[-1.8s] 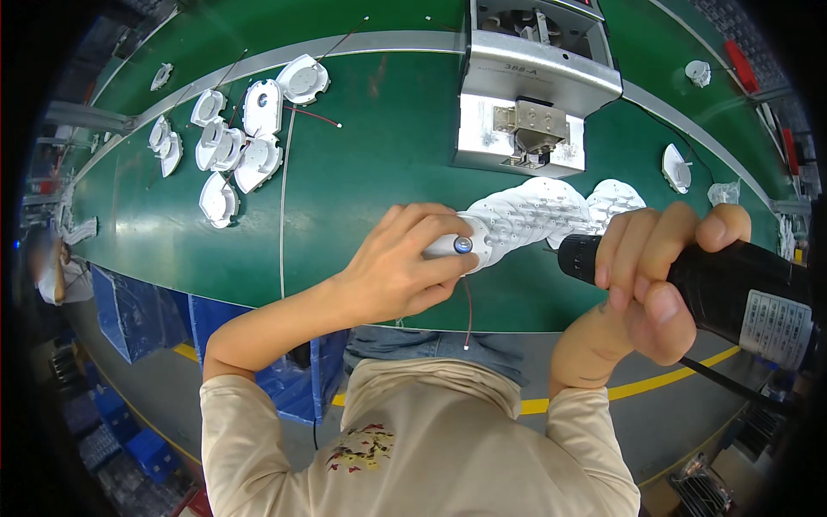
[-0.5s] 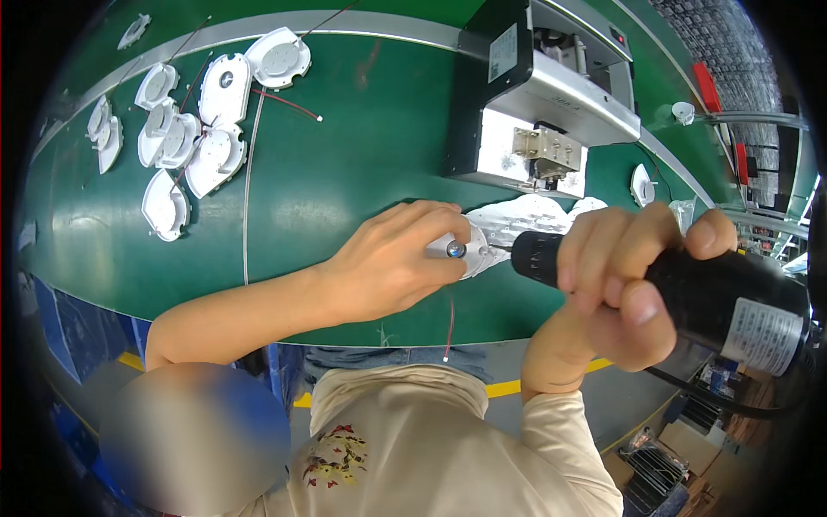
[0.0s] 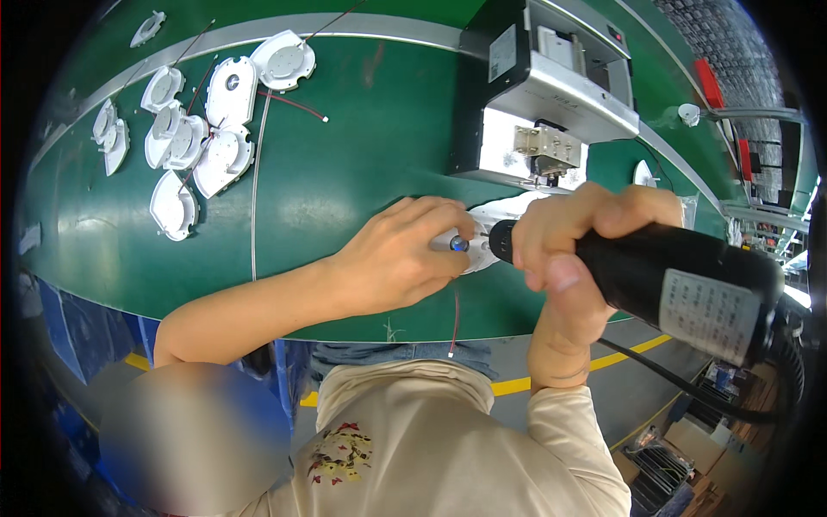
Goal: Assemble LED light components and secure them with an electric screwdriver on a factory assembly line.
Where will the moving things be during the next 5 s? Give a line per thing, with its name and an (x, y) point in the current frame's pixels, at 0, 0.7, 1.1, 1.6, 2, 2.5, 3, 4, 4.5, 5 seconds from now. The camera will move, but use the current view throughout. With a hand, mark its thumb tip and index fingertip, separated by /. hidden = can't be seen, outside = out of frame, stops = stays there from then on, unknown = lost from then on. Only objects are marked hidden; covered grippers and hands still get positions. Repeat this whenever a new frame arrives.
black electric screwdriver: (633, 271) (701, 183) (629, 299) (652, 318) (742, 142) (713, 186) (657, 295) (692, 327) (695, 309) (693, 316)
white LED housing with red wire: (457, 243) (453, 242) (454, 245) (457, 244) (455, 246) (452, 244) (454, 244) (444, 239) (408, 44) outside
white LED housing with red wire: (147, 28) (147, 28) (147, 28) (147, 28) (147, 28) (147, 28) (147, 28) (147, 28) (147, 28) outside
left hand: (445, 274)/(455, 266) (434, 271)/(454, 264) (435, 270)/(455, 264) (435, 276)/(456, 264) (429, 274)/(454, 264) (430, 275)/(454, 263) (436, 275)/(457, 262) (423, 265)/(455, 233) (394, 95)/(375, 26) outside
right hand: (552, 264)/(606, 210) (678, 168)/(710, 107) (580, 295)/(652, 224) (622, 357)/(706, 267) (773, 133)/(779, 115) (699, 157)/(727, 108) (618, 295)/(687, 219) (689, 351)/(770, 273) (655, 318)/(714, 269) (645, 315)/(702, 261)

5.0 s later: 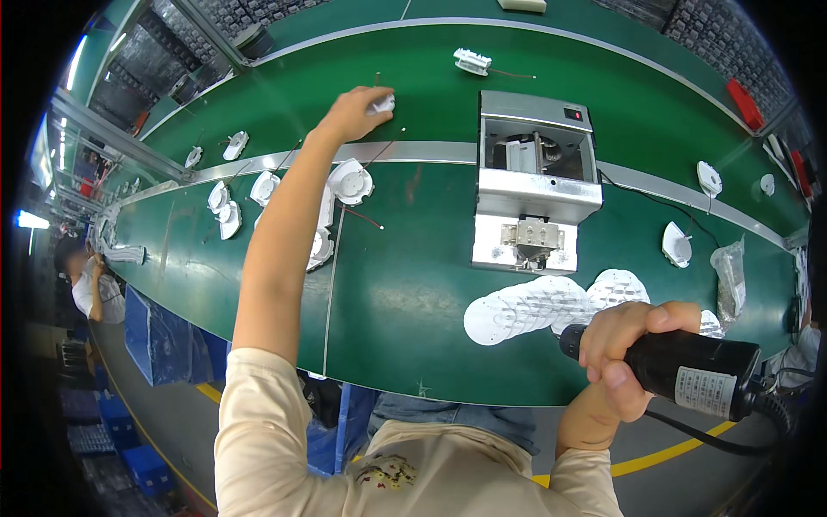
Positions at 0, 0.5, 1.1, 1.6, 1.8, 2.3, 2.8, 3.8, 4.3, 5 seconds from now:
black electric screwdriver: (662, 363) (659, 355) (659, 353) (653, 310) (658, 250) (601, 285) (573, 296) (571, 327) (569, 341) (644, 345)
white LED housing with red wire: (379, 103) (415, 300) (481, 323) (485, 317) (479, 310) (469, 306) (470, 307) (475, 310) (473, 311) (455, 81)
white LED housing with red wire: (235, 145) (235, 145) (235, 145) (235, 145) (235, 145) (235, 145) (235, 145) (235, 145) (235, 145) (325, 192)
left hand: (389, 118)/(392, 90) (417, 303)/(408, 283) (472, 347)/(486, 330) (482, 341)/(495, 330) (478, 336)/(491, 327) (482, 336)/(494, 327) (484, 336)/(494, 327) (485, 341)/(492, 327) (475, 339)/(491, 326) (377, 105)/(376, 80)
right hand: (606, 366)/(664, 303) (608, 361)/(660, 285) (606, 364)/(657, 286) (639, 306)/(691, 219) (641, 231)/(671, 138) (580, 282)/(611, 194) (506, 290)/(530, 238) (531, 327)/(570, 267) (496, 330)/(519, 301) (594, 358)/(641, 301)

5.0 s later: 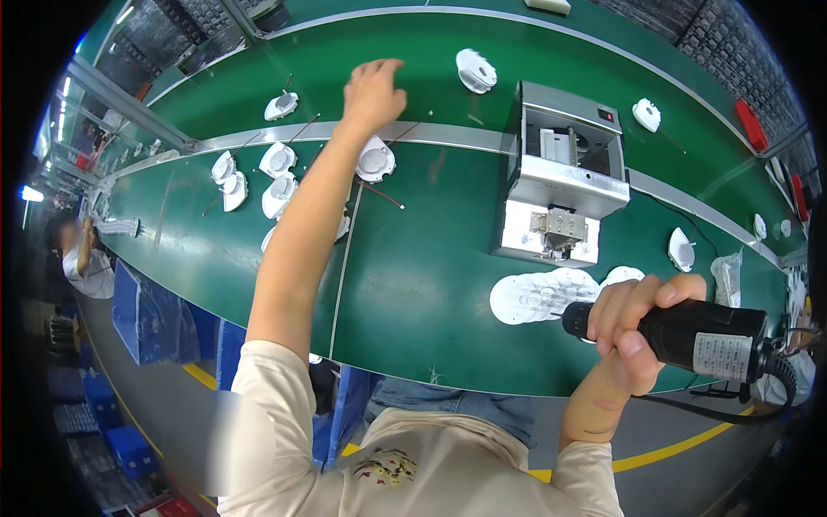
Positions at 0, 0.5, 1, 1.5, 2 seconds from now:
black electric screwdriver: (669, 332) (676, 334) (679, 339) (678, 330) (679, 295)
white LED housing with red wire: (408, 186) (445, 218) (492, 303) (532, 298) (518, 299)
left hand: (397, 85)/(398, 60) (423, 203)/(423, 183) (450, 316)/(463, 304) (503, 326)/(519, 311) (504, 325)/(508, 316)
right hand: (625, 342)/(666, 292) (623, 344)/(667, 295) (625, 347)/(667, 292) (630, 343)/(673, 284) (663, 285)/(704, 212)

